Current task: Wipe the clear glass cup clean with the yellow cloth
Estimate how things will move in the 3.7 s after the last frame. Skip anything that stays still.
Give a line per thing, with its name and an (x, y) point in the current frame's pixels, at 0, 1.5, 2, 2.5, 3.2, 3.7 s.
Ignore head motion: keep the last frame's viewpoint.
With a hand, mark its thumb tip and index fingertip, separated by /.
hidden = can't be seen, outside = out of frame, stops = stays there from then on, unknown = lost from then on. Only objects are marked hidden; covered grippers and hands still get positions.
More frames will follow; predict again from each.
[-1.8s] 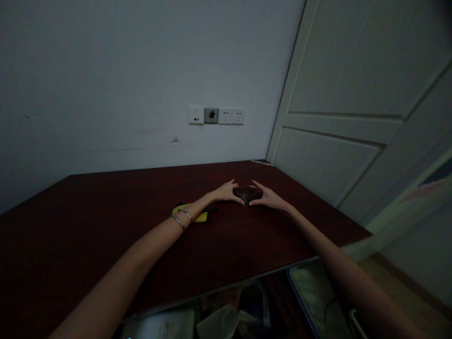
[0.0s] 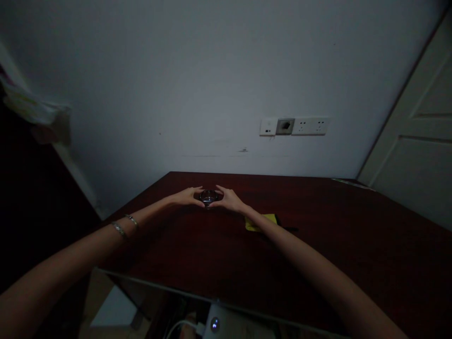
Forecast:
clear glass cup: (208, 197) (203, 206) stops
yellow cloth with black trim: (263, 222) (263, 222) (263, 222) (259, 223) (247, 227) (204, 231)
left hand: (204, 207)/(210, 195) (199, 216)/(204, 203) (203, 206)/(202, 188) (241, 233)/(245, 227) (248, 229)/(245, 218) (196, 236)/(195, 239)
right hand: (210, 207)/(214, 184) (204, 216)/(209, 193) (235, 209)/(230, 203) (268, 227)/(258, 221) (254, 207)/(244, 206) (227, 217)/(224, 214)

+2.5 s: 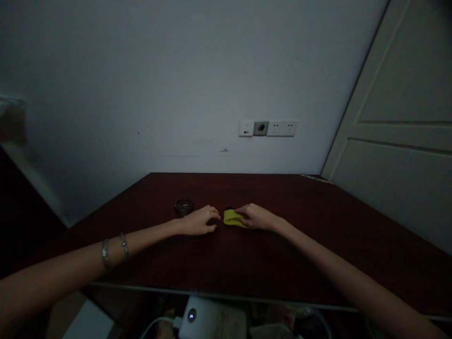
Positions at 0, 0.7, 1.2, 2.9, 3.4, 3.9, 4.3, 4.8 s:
yellow cloth with black trim: (236, 218) (223, 221) (181, 229) (163, 228) stops
left hand: (216, 227)/(221, 222) (221, 222)/(221, 213) (171, 233)/(171, 237) (239, 202)/(230, 195) (238, 204)/(231, 196) (236, 205)/(233, 198) (237, 196)/(238, 191) (168, 199)/(174, 200)
right hand: (241, 220)/(234, 215) (227, 202)/(219, 202) (202, 213)/(201, 211) (253, 203)/(255, 198) (253, 204)/(255, 199) (252, 204)/(255, 199) (244, 204)/(241, 199) (191, 243)/(183, 230)

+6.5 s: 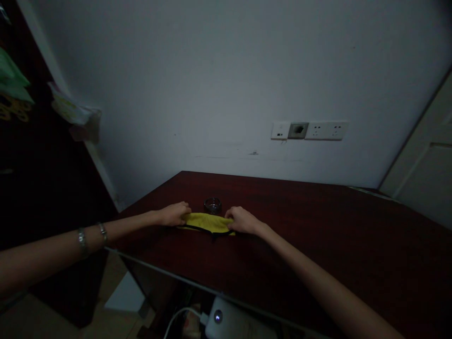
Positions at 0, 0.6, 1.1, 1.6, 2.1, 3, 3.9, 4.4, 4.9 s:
clear glass cup: (213, 205) (213, 205) (212, 203) (213, 202) (229, 199) (282, 207) (282, 211) stops
yellow cloth with black trim: (209, 223) (216, 209) (213, 210) (214, 211) (229, 207) (277, 215) (276, 219) stops
left hand: (183, 222)/(188, 218) (197, 210)/(199, 207) (202, 200)/(203, 199) (208, 194)/(209, 197) (222, 189)/(225, 194) (270, 191)/(273, 199) (268, 193)/(272, 203) stops
right hand: (228, 227)/(224, 222) (235, 201)/(231, 201) (219, 198)/(221, 194) (214, 195)/(216, 192) (230, 191)/(232, 189) (279, 197)/(280, 195) stops

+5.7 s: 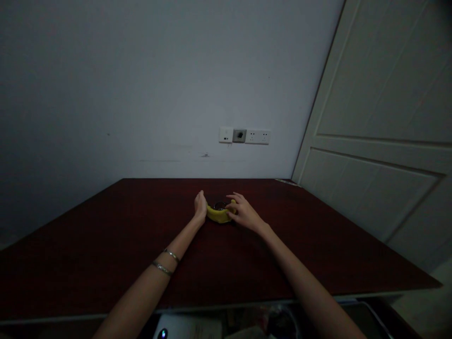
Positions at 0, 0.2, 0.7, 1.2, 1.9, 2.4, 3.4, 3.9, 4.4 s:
clear glass cup: (220, 207) (220, 207) (220, 207) (220, 207) (220, 207) (222, 209) (223, 197) (222, 202) (223, 203)
yellow cloth with black trim: (219, 216) (220, 215) (232, 195) (241, 189) (249, 193) (256, 193) (227, 197) (226, 202) (229, 200)
left hand: (206, 191)/(204, 190) (204, 189)/(203, 189) (224, 179)/(225, 172) (242, 188)/(240, 186) (228, 202)/(223, 186) (226, 220)/(217, 199) (230, 210)/(220, 195) (229, 217)/(221, 199) (230, 218)/(223, 200)
right hand: (229, 214)/(225, 210) (229, 213)/(226, 213) (234, 190)/(234, 192) (246, 180)/(247, 181) (250, 191)/(250, 188) (256, 192)/(254, 188) (235, 200)/(225, 196) (233, 209)/(222, 206) (233, 210)/(222, 209)

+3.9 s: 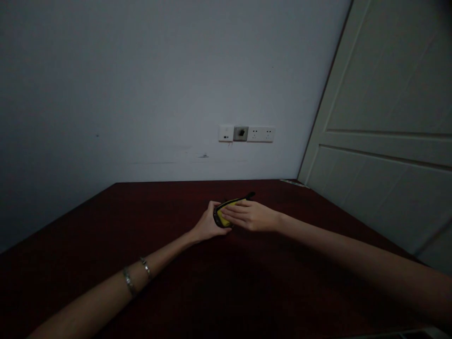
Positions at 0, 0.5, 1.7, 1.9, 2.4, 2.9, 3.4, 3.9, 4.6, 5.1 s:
clear glass cup: (222, 216) (224, 217) (224, 206) (224, 205) (221, 216) (221, 212) (221, 200) (224, 202) (215, 223) (220, 226)
yellow cloth with black trim: (227, 214) (231, 210) (229, 211) (228, 209) (230, 206) (229, 199) (227, 197) (228, 209) (225, 215) (229, 217)
left hand: (231, 230)/(222, 207) (233, 232)/(224, 210) (232, 224)/(224, 196) (233, 221)/(224, 196) (224, 233)/(228, 207) (224, 228)/(224, 204) (228, 217)/(223, 190) (230, 217)/(226, 191) (206, 229)/(225, 217) (212, 242)/(226, 227)
right hand: (235, 222)/(223, 219) (236, 222)/(223, 221) (235, 219)/(230, 223) (239, 215)/(228, 215) (243, 226)/(228, 223) (234, 218)/(222, 213) (232, 218)/(218, 211) (228, 214)/(224, 210) (241, 222)/(222, 218) (231, 234)/(220, 230)

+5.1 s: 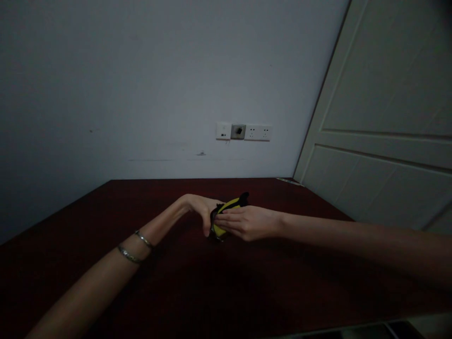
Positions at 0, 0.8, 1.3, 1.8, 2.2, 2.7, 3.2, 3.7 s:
clear glass cup: (218, 222) (223, 204) (222, 198) (221, 197) (218, 199) (216, 216) (211, 211) (210, 213)
yellow cloth with black trim: (227, 214) (227, 210) (231, 203) (249, 192) (234, 187) (230, 197) (226, 205) (216, 221)
left hand: (210, 239)/(224, 224) (223, 223)/(228, 195) (227, 215)/(226, 187) (224, 206)/(223, 191) (210, 186)/(224, 193) (219, 198)/(220, 209) (212, 201)/(217, 201) (207, 198)/(215, 201)
right hand: (229, 231)/(217, 227) (234, 219)/(227, 220) (238, 203)/(228, 198) (259, 197)/(241, 183) (251, 199)/(233, 186) (231, 222)/(217, 223) (224, 224)/(212, 215) (217, 223)/(213, 222)

